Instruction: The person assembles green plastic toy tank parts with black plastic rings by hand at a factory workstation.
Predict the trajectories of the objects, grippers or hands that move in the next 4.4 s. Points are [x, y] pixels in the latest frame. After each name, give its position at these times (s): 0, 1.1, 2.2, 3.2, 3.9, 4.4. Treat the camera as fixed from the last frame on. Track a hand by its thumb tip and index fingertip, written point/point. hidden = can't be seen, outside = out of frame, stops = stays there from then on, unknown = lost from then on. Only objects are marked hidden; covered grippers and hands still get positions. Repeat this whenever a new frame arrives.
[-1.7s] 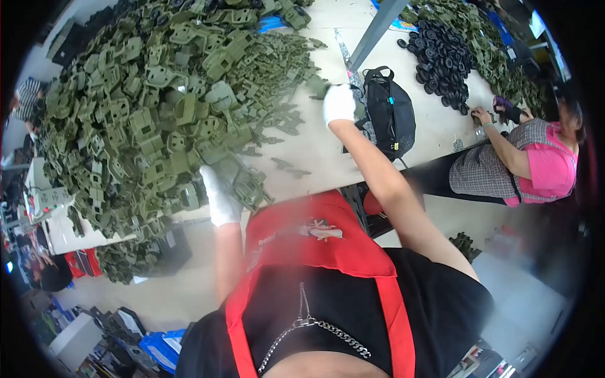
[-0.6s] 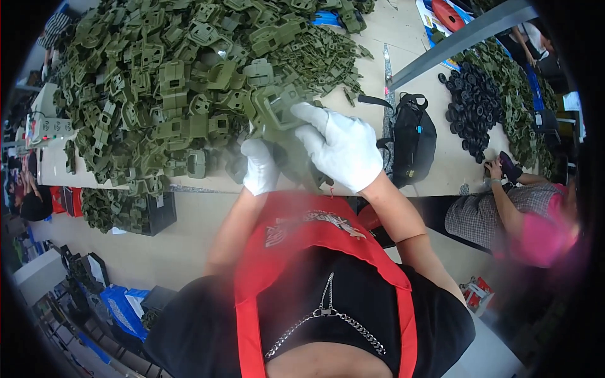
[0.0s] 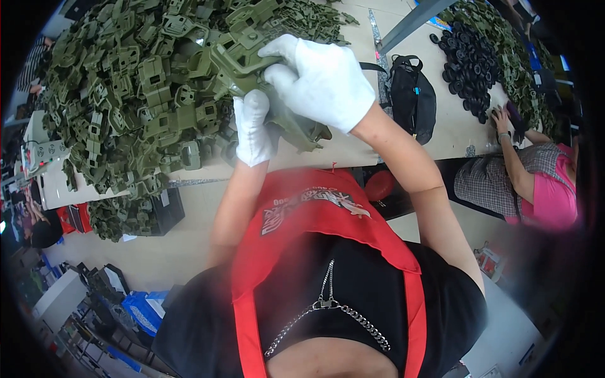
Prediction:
green toy vehicle body: [260, 83] [313, 157] [293, 161] [277, 134] outside outside
green toy vehicle body: hidden hidden hidden hidden [251, 28] [274, 16]
left hand: [255, 98]/[259, 62] [322, 181]/[304, 149] [297, 178]/[280, 143] [286, 151]/[275, 112] [285, 117]/[278, 107] [252, 94]/[241, 85]
right hand: [275, 70]/[271, 55] [322, 174]/[310, 139] [292, 168]/[287, 142] [293, 161]/[295, 145] [282, 10]/[286, 13] [293, 12]/[278, 11]

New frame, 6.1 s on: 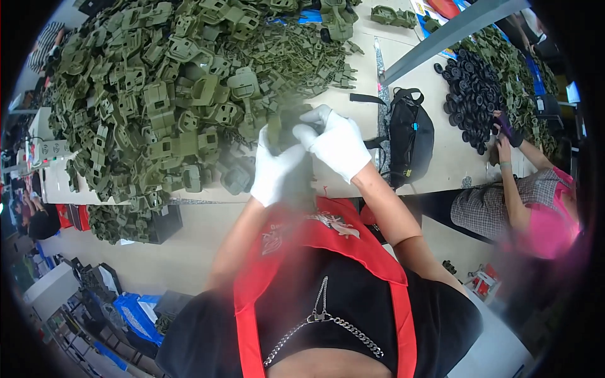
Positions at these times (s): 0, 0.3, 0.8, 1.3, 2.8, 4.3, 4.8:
green toy vehicle body: [286, 146] [283, 142] [278, 145] [255, 154] [262, 161] [267, 147] [246, 122]
green toy chassis plate: hidden hidden hidden hidden [308, 159] [284, 139] [268, 128]
left hand: [302, 144]/[284, 116] [302, 146]/[279, 121] [283, 155]/[276, 128] [247, 141]/[257, 134] [252, 144]/[251, 130] [273, 161]/[278, 124] [246, 122]/[259, 91]
right hand: [301, 129]/[309, 123] [298, 119]/[304, 111] [296, 119]/[299, 115] [297, 161]/[298, 148] [300, 139]/[309, 135] [293, 149]/[282, 133] [282, 157]/[290, 121]

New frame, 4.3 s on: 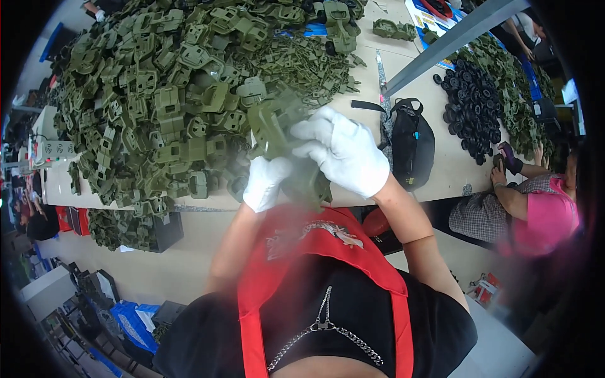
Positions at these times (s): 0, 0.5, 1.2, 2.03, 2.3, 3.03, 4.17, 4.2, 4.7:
green toy vehicle body: [284, 146] [262, 123] [307, 197] [306, 199] [285, 188] [291, 160] [398, 23] stops
green toy chassis plate: [298, 142] [281, 132] hidden hidden hidden hidden hidden hidden hidden
green toy vehicle body: [253, 96] [253, 96] [253, 96] [253, 96] [253, 96] [253, 96] [253, 96] [253, 96] [286, 98]
left hand: [287, 162]/[289, 130] [262, 124]/[273, 96] [311, 220]/[304, 188] [287, 198]/[276, 175] [288, 202]/[279, 176] [277, 145]/[289, 148] [339, 161]/[342, 157] [376, 167]/[378, 170] [272, 188]/[281, 177]
right hand: [306, 152]/[296, 136] [295, 159]/[302, 126] [320, 214]/[310, 180] [348, 195]/[346, 188] [283, 196]/[288, 170] [292, 178]/[289, 137] [338, 44]/[343, 39] [308, 57]/[319, 45] [308, 86]/[318, 75]

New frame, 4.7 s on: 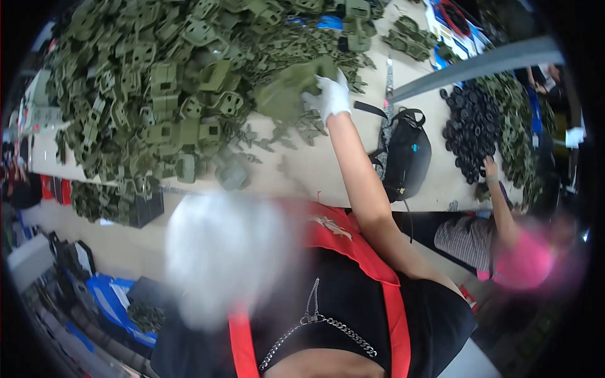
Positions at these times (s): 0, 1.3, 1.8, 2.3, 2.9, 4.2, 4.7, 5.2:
green toy vehicle body: [291, 87] [285, 121] [290, 121] [294, 121] [295, 131] [255, 154] [258, 148] [260, 152]
left hand: [269, 192]/[279, 179] [296, 119]/[292, 111] [302, 123]/[287, 95] [314, 126]/[295, 96] [317, 136]/[295, 103] [286, 172]/[273, 127] [265, 143]/[261, 117] [265, 144]/[263, 122]
right hand: [316, 78]/[328, 67] [351, 95]/[358, 86] [327, 94]/[329, 86] [317, 103]/[323, 102] [311, 101]/[316, 102] [293, 158]/[285, 147] [293, 166]/[298, 154] [296, 159]/[293, 141]

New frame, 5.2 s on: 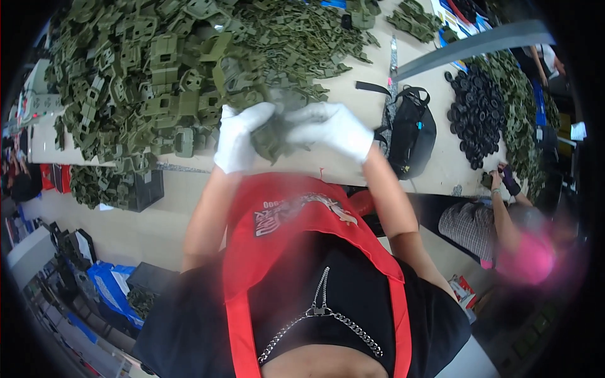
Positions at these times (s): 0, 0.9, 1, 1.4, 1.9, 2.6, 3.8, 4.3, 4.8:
green toy vehicle body: [262, 118] [294, 123] [292, 117] [296, 109] [299, 93] [305, 153] [276, 163] [303, 170] [307, 175]
green toy chassis plate: hidden [340, 108] [341, 99] [301, 114] [295, 97] hidden hidden hidden hidden
left hand: [268, 111]/[266, 91] [271, 108]/[283, 99] [260, 102]/[281, 96] [254, 121]/[289, 96] [299, 105]/[294, 74] [308, 177]/[300, 134] [286, 179]/[273, 152] [293, 166]/[288, 144] [297, 165]/[285, 140]
right hand: [298, 129]/[295, 113] [342, 103]/[350, 93] [349, 91]/[353, 83] [306, 116]/[306, 97] [298, 88]/[298, 70] [313, 165]/[305, 126] [282, 171]/[285, 148] [290, 159]/[286, 144] [296, 165]/[291, 142]

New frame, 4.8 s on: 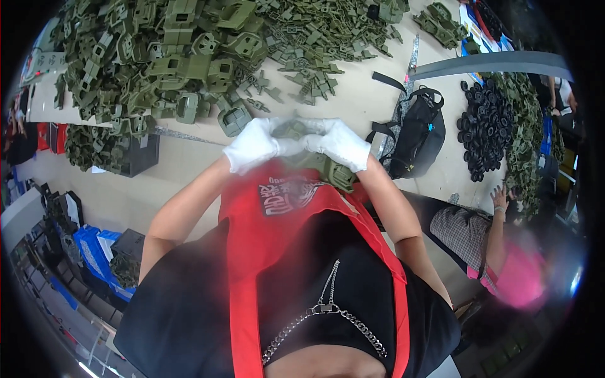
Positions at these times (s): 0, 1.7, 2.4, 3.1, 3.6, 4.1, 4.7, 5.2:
green toy vehicle body: [312, 156] [283, 105] [439, 11] [444, 62] stops
green toy vehicle body: hidden hidden hidden [310, 18] [333, 9] [331, 58] [308, 95] [291, 107]
left hand: [301, 144]/[292, 117] [277, 102]/[282, 79] [304, 18]/outside [251, 28]/[224, 26] [280, 11]/outside [298, 48]/[313, 37] [316, 130]/[296, 86] [279, 82]/[308, 87]
right hand: [300, 144]/[297, 120] [288, 147]/[301, 85] [420, 11]/[418, 13] [310, 2]/outside [352, 7]/[328, 4] [331, 77]/[336, 60] [311, 125]/[314, 101] [344, 76]/[346, 61]

